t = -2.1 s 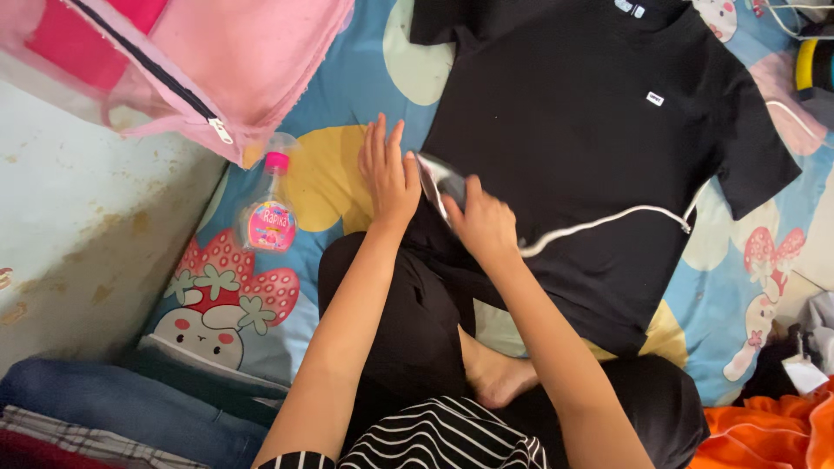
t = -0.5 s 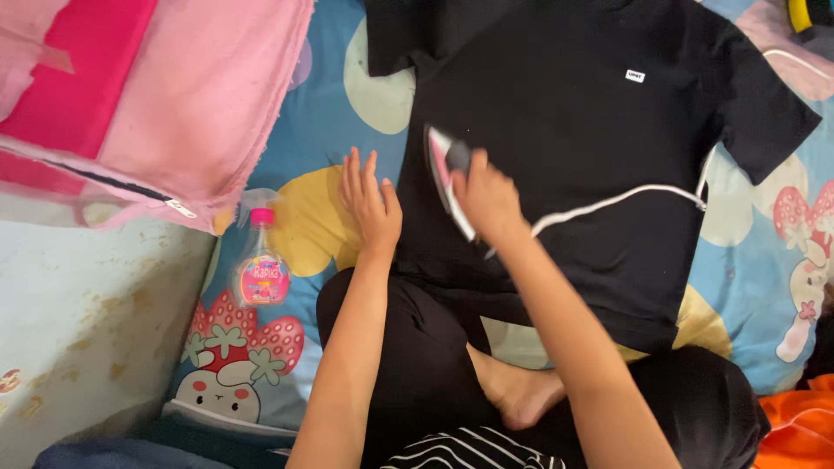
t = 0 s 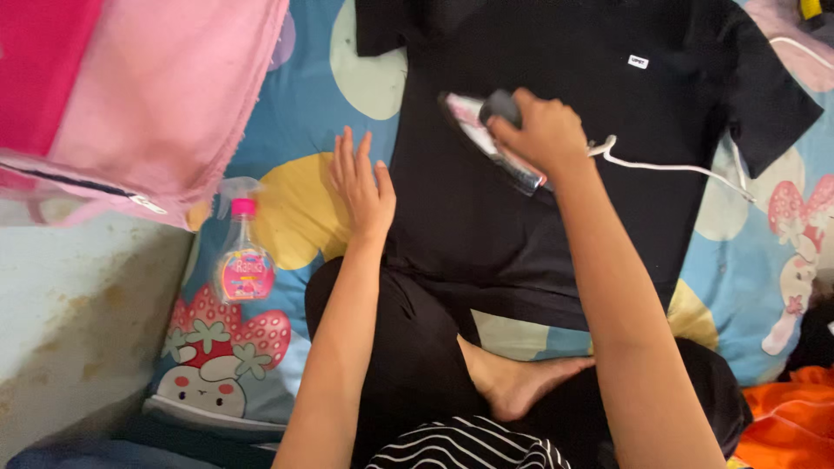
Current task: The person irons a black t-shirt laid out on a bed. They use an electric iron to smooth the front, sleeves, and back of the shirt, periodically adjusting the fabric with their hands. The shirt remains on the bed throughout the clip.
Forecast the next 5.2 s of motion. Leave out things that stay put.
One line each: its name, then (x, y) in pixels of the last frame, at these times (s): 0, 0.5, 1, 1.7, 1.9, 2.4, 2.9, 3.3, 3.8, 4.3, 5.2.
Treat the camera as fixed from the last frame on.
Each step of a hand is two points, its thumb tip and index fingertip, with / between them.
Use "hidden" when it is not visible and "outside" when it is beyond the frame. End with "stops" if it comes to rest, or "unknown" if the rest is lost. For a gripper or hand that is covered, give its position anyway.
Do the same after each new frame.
electric iron with white cord: (498, 141) (486, 194) (469, 199) (514, 134) (503, 169) (505, 189) (522, 174) (507, 216) (577, 140) (560, 244) (592, 244)
left hand: (378, 164)/(366, 134) (376, 162)/(366, 134) (375, 162)/(367, 133) (373, 163)/(367, 137) (374, 163)/(368, 137) (372, 167)/(367, 142) (372, 166)/(366, 140) (373, 168)/(367, 142) (384, 174)/(377, 148) (473, 182)/(467, 150) (478, 199)/(469, 161)
right hand: (489, 122)/(517, 110) (477, 198)/(510, 186) (462, 207)/(490, 192) (498, 119)/(531, 110) (493, 169)/(524, 157) (495, 191)/(527, 179) (510, 176)/(540, 166) (495, 225)/(524, 209) (562, 130)/(595, 120) (554, 264)/(573, 241) (583, 246)/(620, 242)

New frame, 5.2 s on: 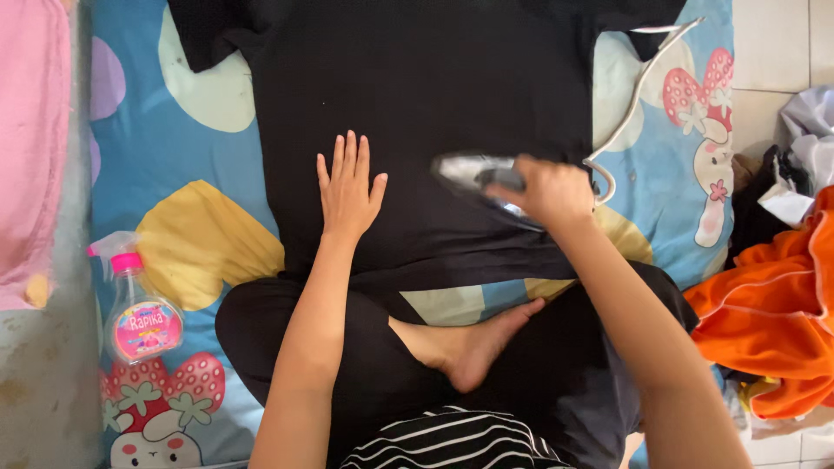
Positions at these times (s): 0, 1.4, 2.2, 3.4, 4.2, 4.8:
electric iron with white cord: (498, 186) (577, 154) (512, 123) (408, 157) (510, 181) (484, 91)
left hand: (382, 174)/(361, 140) (389, 182)/(363, 144) (382, 183)/(360, 146) (334, 162)/(322, 131) (399, 184)/(379, 145) (394, 182)/(375, 144)
right hand: (488, 192)/(524, 176) (586, 130)/(606, 137) (500, 103)/(529, 99) (391, 159)/(418, 137) (491, 185)/(521, 167) (479, 72)/(515, 69)

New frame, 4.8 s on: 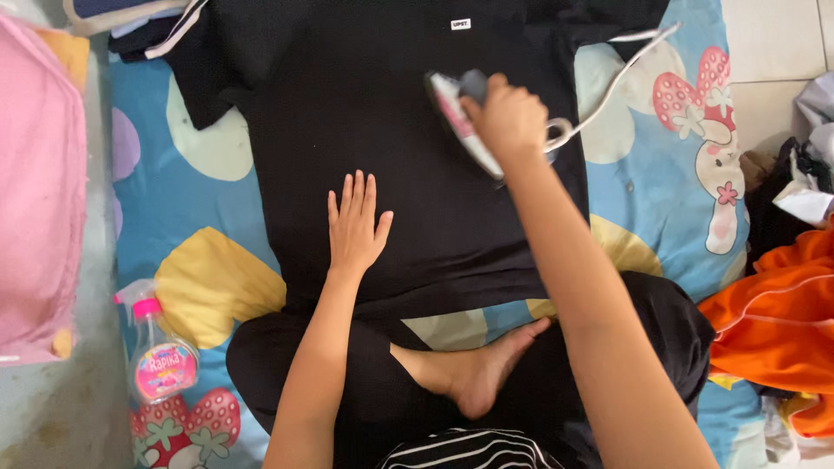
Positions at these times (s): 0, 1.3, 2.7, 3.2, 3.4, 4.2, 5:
electric iron with white cord: (469, 120) (591, 135) (626, 196) (706, 112) (674, 123) (692, 140) (692, 140)
black t-shirt: (412, 124) (412, 124) (412, 124) (412, 124) (412, 124) (409, 137) (405, 77)
left hand: (389, 211)/(369, 177) (464, 201)/(453, 169) (445, 198)/(444, 172) (413, 206)/(404, 175) (369, 190)/(348, 160) (257, 141)/(243, 141) (197, 27)/(194, 36)
right hand: (463, 102)/(498, 97) (592, 97)/(610, 108) (634, 167)/(650, 167) (646, 137)/(664, 117) (618, 150)/(633, 131) (562, 111)/(573, 109) outside

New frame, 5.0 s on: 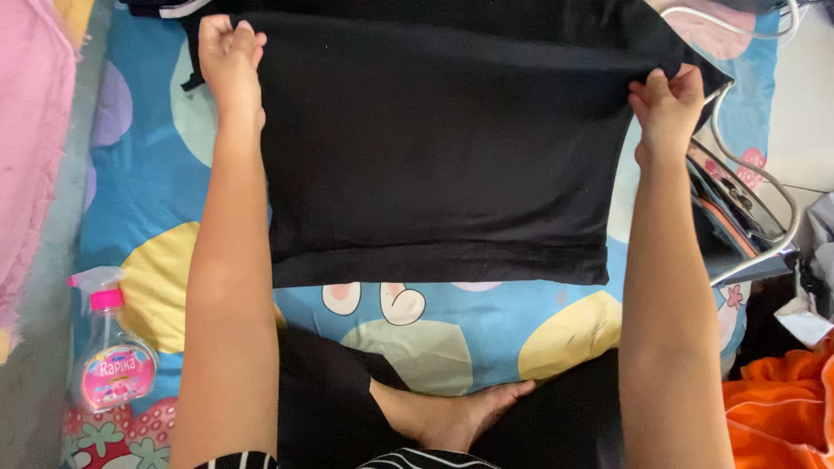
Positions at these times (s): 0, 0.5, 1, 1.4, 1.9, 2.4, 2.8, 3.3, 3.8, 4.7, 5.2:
black t-shirt: (446, 111) (441, 133) (453, 131) (468, 137) (462, 159) (460, 160) (449, 165) (455, 140) (450, 141) (466, 148) (462, 146)
left hand: (245, 25)/(240, 34) (280, 140)/(260, 120) (328, 247)/(315, 225) (326, 272)/(324, 266) (322, 288)/(313, 288) (316, 191)/(289, 166) (298, 116)/(276, 93) (267, 60)/(256, 65) (317, 142)/(300, 118) (444, 284)/(445, 281) (365, 282)/(379, 250)
right hand: (657, 69)/(661, 70) (602, 172)/(613, 156) (580, 257)/(591, 231) (606, 283)/(609, 277) (605, 280)/(611, 269) (600, 221)/(617, 203) (610, 149)/(630, 133) (642, 116)/(654, 117) (584, 167)/(603, 143) (540, 291)/(529, 268) (624, 301)/(612, 277)

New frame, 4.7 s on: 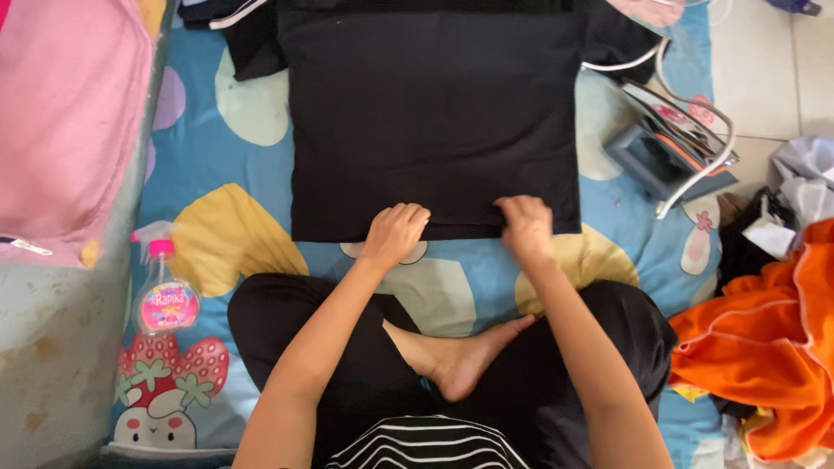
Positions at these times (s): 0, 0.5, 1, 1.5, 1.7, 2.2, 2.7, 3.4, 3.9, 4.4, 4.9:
electric iron with white cord: (671, 146) (671, 146) (671, 146) (671, 146) (671, 146) (660, 156) (628, 192) (475, 185) (455, 128) (495, 122) (540, 175)
black t-shirt: (434, 98) (431, 98) (428, 95) (428, 105) (423, 116) stops
left hand: (423, 220)/(423, 218) (352, 228)/(362, 196) (296, 234)/(312, 202) (340, 226)/(335, 194) (402, 202)/(393, 173) (444, 192)/(432, 158) (444, 191)/(426, 154) (439, 190)/(416, 151) (441, 190)/(418, 151) (445, 193)/(423, 154) (447, 191)/(430, 155)
right hand: (512, 223)/(500, 203) (586, 221)/(572, 200) (588, 221)/(575, 199) (587, 222)/(575, 205) (603, 201)/(598, 180) (609, 181)/(617, 162) (625, 176)/(648, 165) (468, 179)/(493, 169) (448, 119)/(478, 113) (485, 106)/(517, 106) (526, 169)/(558, 159)

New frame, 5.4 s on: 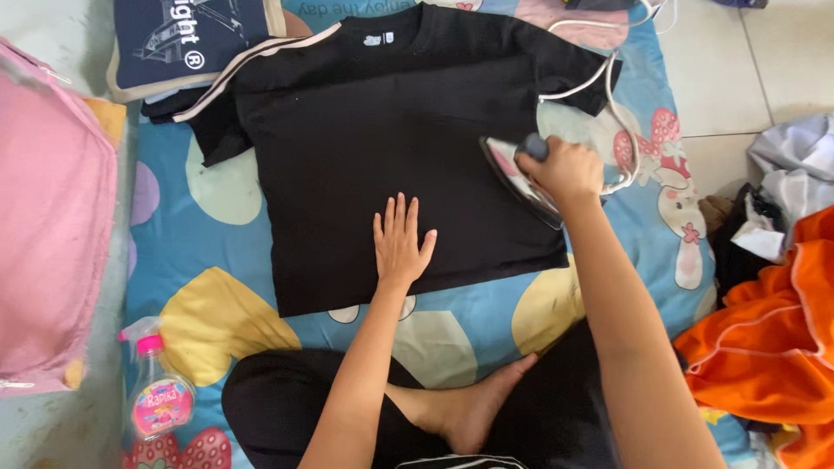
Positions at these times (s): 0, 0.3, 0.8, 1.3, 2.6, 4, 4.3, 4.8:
electric iron with white cord: (528, 176) (518, 155) (509, 143) (517, 173) (549, 208) (538, 189) (545, 192) (550, 222)
left hand: (433, 230)/(413, 198) (432, 231)/(412, 200) (431, 232)/(411, 200) (431, 233)/(411, 201) (429, 232)/(418, 203) (451, 272)/(437, 237) stops
right hand: (516, 161)/(547, 157) (505, 142)/(536, 135) (494, 133)/(527, 122) (507, 179)/(534, 158) (534, 193)/(567, 194) (537, 156)/(559, 157) (544, 161)/(569, 157) (553, 198)/(577, 198)

